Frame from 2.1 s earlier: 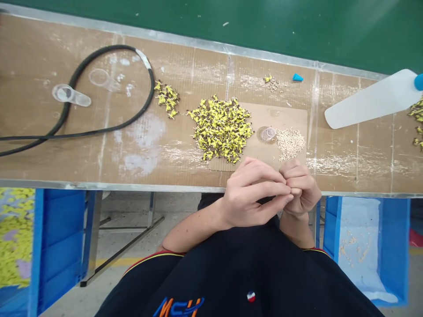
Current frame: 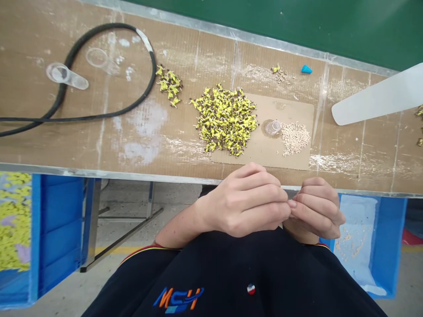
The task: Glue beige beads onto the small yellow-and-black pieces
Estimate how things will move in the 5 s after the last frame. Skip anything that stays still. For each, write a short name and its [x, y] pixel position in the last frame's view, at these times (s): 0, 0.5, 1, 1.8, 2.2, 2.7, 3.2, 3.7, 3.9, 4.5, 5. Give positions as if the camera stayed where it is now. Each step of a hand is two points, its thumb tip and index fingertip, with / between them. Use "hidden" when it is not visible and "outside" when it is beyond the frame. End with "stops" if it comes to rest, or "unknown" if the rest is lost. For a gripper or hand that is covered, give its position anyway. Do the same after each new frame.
left hand: [289, 212]/[280, 215] [291, 208]/[282, 207] [286, 209]/[282, 209] [289, 208]/[284, 207] [287, 210]/[284, 207] [284, 208]/[280, 211] [245, 149]/[244, 150] [241, 112]/[243, 108] [240, 111]/[241, 114] [238, 106]/[236, 114] [236, 98]/[236, 104]

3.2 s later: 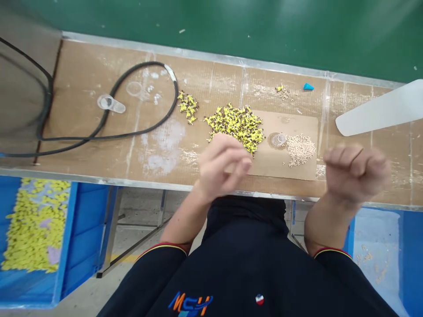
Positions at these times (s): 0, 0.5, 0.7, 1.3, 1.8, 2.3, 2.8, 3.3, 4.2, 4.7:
left hand: [252, 162]/[252, 162] [248, 127]/[250, 123] [247, 126]/[248, 128] [246, 121]/[244, 128] [244, 115]/[244, 121] [246, 106]/[248, 108] [260, 119]/[267, 124] [284, 145]/[284, 145] [265, 118]/[275, 109] [266, 114]/[270, 117]
right hand: [369, 155]/[350, 177] [326, 128]/[324, 129] [312, 137]/[309, 137] [310, 136]/[308, 141] [309, 137]/[305, 141] [313, 132]/[312, 136] [309, 128]/[306, 137] [289, 145]/[283, 148] [292, 136]/[288, 140] [286, 139]/[283, 142]

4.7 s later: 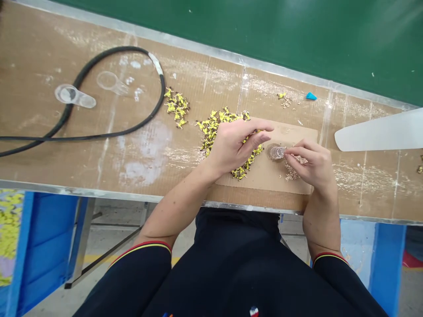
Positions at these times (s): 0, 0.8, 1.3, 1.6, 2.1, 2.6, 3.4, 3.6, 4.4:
small yellow-and-black piece: hidden [259, 126] [274, 138] [286, 152] [286, 154] [289, 159] [290, 158] [289, 158] hidden
tiny beige bead: [284, 153] [285, 153] hidden hidden hidden [297, 156] hidden hidden hidden
left hand: [272, 136]/[273, 134] [274, 132]/[268, 130] [281, 145]/[288, 137] [293, 161]/[299, 147] [295, 159]/[287, 153] [297, 161]/[291, 154] [294, 162]/[295, 156] [292, 162]/[293, 149] [234, 112]/[236, 107]
right hand: [286, 154]/[282, 156] [288, 153]/[285, 157] [300, 154]/[302, 158] [307, 158]/[305, 161] [305, 159]/[301, 162] [299, 157]/[298, 160] [292, 157]/[291, 160] [290, 159]/[291, 163] [339, 150]/[322, 157]

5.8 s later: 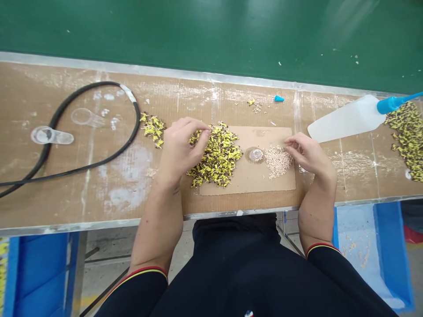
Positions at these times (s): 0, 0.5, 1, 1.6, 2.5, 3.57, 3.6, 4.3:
left hand: [207, 132]/[210, 135] [207, 132]/[215, 124] [215, 133]/[226, 128] [220, 139]/[231, 130] [250, 159]/[264, 167] [222, 143]/[230, 144] [221, 143]/[230, 144] [224, 146]/[235, 149]
right hand: [286, 148]/[283, 147] [284, 148]/[279, 151] [283, 147]/[283, 151] [283, 150]/[284, 147] [281, 164]/[287, 160] [267, 155]/[263, 157] stops

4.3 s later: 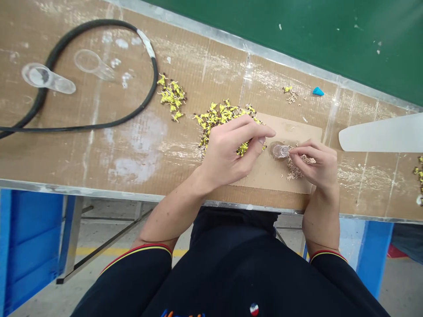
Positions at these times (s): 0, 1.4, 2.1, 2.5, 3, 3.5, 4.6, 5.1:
small yellow-and-black piece: hidden [281, 151] [284, 157] [284, 154] [239, 124] [199, 97] hidden hidden
left hand: [266, 138]/[276, 143] [281, 153]/[286, 147] [281, 154]/[287, 157] [282, 155]/[286, 155] [279, 159]/[287, 158] [195, 101]/[189, 84] [234, 131]/[239, 129] [235, 124]/[236, 128]
right hand: [292, 153]/[287, 156] [305, 155]/[300, 158] [288, 154]/[286, 156] [285, 154]/[284, 155] [284, 157]/[286, 161] [330, 135]/[322, 154] [324, 143]/[317, 146] [296, 145]/[290, 147]

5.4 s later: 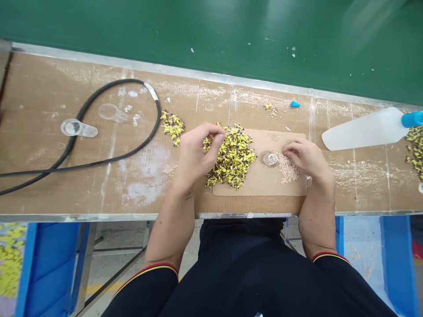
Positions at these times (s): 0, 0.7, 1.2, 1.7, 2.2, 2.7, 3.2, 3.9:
left hand: [221, 135]/[225, 138] [241, 151]/[249, 155] [247, 158]/[256, 160] [249, 157]/[255, 159] stops
right hand: [285, 152]/[283, 156] [295, 151]/[293, 151] [294, 152]/[291, 151] [291, 150]/[287, 154] [283, 155]/[282, 160] [279, 157]/[276, 160] [278, 156]/[275, 159] [284, 153]/[281, 156]

